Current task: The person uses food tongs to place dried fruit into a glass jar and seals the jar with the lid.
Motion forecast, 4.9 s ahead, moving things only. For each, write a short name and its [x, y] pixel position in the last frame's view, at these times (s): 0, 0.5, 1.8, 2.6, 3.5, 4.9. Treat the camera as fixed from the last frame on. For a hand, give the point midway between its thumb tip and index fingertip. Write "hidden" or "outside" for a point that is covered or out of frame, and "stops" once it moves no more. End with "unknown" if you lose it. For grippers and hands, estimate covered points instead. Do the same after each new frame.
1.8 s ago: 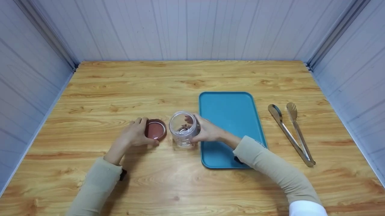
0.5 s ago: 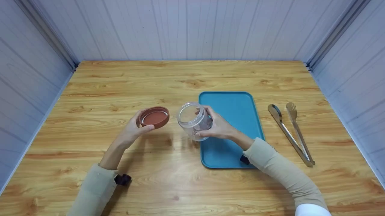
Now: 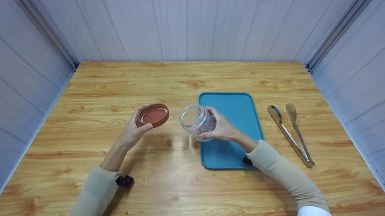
clear glass jar with dried fruit: [198, 122] [199, 123] [200, 127] [203, 127] stops
reddish-brown jar lid: [154, 115] [152, 116] [176, 124] [183, 126] [188, 127] [189, 128]
left hand: [150, 114] [148, 111] [177, 120] [185, 124] [189, 123] [190, 121]
right hand: [199, 121] [200, 123] [199, 126] [200, 127] stops

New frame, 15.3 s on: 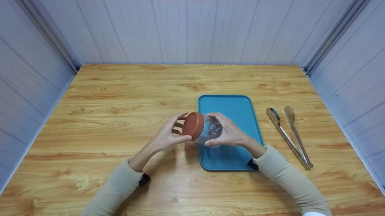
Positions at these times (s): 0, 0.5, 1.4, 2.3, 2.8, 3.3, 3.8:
clear glass jar with dried fruit: [206, 130] [204, 127] [200, 132] [189, 138] [184, 134] [182, 133] [181, 132]
reddish-brown jar lid: [193, 127] [194, 122] [194, 123] [189, 128] [184, 124] [182, 122] [180, 122]
left hand: [188, 124] [188, 124] [186, 123] [182, 128] [177, 124] [175, 121] [173, 121]
right hand: [204, 128] [203, 124] [200, 122] [194, 127] [189, 123] [186, 121] [185, 120]

